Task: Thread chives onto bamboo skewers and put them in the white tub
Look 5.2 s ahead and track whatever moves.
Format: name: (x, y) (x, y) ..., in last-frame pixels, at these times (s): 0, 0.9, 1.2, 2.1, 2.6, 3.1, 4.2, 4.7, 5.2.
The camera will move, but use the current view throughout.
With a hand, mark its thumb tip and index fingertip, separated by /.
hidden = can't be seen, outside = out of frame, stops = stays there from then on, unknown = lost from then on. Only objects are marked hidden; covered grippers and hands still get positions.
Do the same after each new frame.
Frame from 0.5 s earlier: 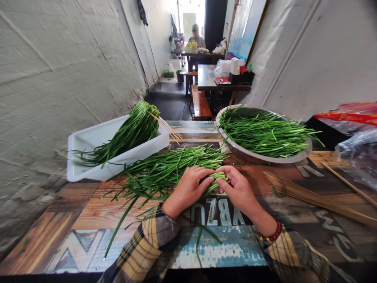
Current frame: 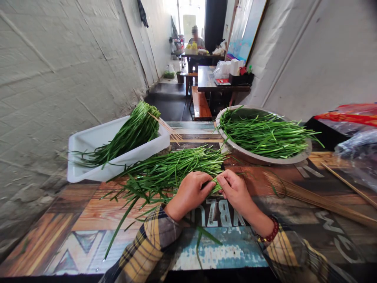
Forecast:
bunch of threaded green chives: (211, 189) (207, 191) (209, 188) (210, 189) (210, 189) (210, 189) (214, 185) (207, 177) (202, 179)
left hand: (215, 184)/(213, 187) (207, 171)/(208, 173) (207, 174)/(212, 174) (210, 177)/(213, 179) (209, 177)/(214, 179) (209, 177)/(213, 180) (215, 181)/(216, 179) (207, 172)/(206, 174) (214, 160)/(205, 163)
right hand: (218, 177)/(218, 182) (218, 178)/(216, 181) (220, 177)/(217, 179) (218, 179)/(216, 180) (218, 178)/(215, 179) (218, 178)/(216, 178) (223, 174)/(216, 174) (226, 171)/(219, 179) (219, 168)/(210, 174)

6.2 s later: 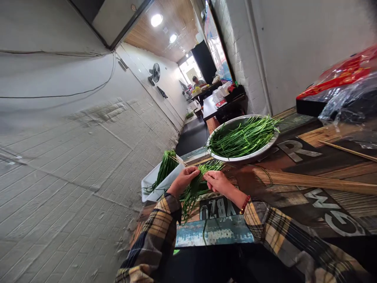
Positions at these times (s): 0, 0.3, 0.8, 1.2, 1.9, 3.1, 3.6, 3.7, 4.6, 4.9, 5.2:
bunch of threaded green chives: (196, 187) (195, 189) (196, 193) (200, 194) (201, 178) (200, 176) (205, 180) (205, 179) (203, 210) stops
thin bamboo skewer: hidden hidden hidden hidden (217, 165) (229, 188) (225, 199) (225, 199) (242, 238) stops
left hand: (201, 171)/(198, 177) (199, 170)/(197, 177) (201, 175)/(203, 183) (208, 178)/(207, 177) (188, 185)/(189, 193) (161, 205)/(162, 193) (207, 179)/(207, 162) (199, 181)/(203, 169) (206, 226)/(199, 209) (194, 206)/(195, 202) (195, 203)/(195, 202)
right hand: (204, 176)/(205, 183) (205, 178)/(204, 185) (204, 180)/(206, 188) (205, 177)/(207, 178) (219, 161)/(217, 164) (221, 160)/(221, 161) (213, 166)/(214, 169) (213, 166)/(214, 169) (211, 199)/(212, 199) stops

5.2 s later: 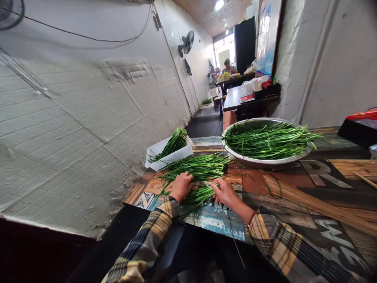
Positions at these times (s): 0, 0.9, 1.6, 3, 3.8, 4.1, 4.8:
left hand: (193, 183)/(194, 183) (194, 167)/(192, 169) (190, 162)/(194, 163) (213, 176)/(216, 173) (180, 144)/(183, 144) unknown

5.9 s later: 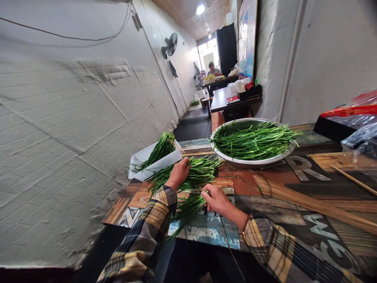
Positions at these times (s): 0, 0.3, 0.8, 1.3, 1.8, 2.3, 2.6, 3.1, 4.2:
thin bamboo skewer: (226, 236) (227, 237) (227, 237) (226, 236) (225, 237) (225, 236) (225, 235) (226, 236) (212, 235)
left hand: (189, 164)/(190, 164) (195, 170)/(194, 169) (192, 168)/(193, 167) (193, 167)/(193, 168) (203, 182)/(201, 180) (194, 174)/(197, 175) (199, 182)/(199, 173) (193, 177)/(198, 167) (171, 203)/(178, 190)

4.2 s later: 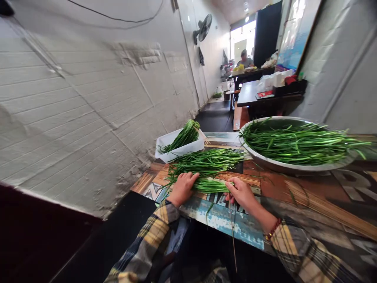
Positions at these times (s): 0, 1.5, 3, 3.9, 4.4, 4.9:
bunch of threaded green chives: (209, 186) (219, 178) (218, 178) (218, 180) stops
thin bamboo skewer: (233, 224) (237, 203) (243, 202) (244, 205) (243, 206) (246, 208)
left hand: (192, 184)/(200, 174) (221, 166)/(223, 167) (223, 165)/(226, 166) (223, 167)/(224, 168) (224, 169)/(224, 171) (216, 159)/(218, 162)
right hand: (225, 181)/(227, 184) (228, 170)/(227, 172) (229, 173)/(226, 169) (229, 172)/(230, 164) (229, 172)/(230, 166) (229, 174)/(229, 174)

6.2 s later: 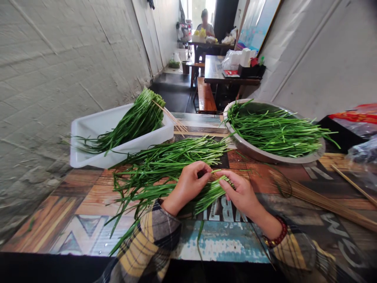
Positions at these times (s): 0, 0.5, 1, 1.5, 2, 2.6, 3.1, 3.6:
left hand: (210, 173)/(211, 176) (210, 173)/(212, 176) (209, 172)/(211, 176) (210, 173)/(211, 176) (210, 174)/(212, 177) (213, 176)/(216, 178) (201, 166)/(204, 166) (204, 169)/(202, 173)
right hand: (220, 181)/(215, 177) (220, 181)/(214, 175) (221, 181)/(215, 175) (221, 181)/(215, 176) (221, 180)/(219, 166) (220, 178)/(218, 173) (219, 179)/(215, 175) (219, 179)/(215, 175)

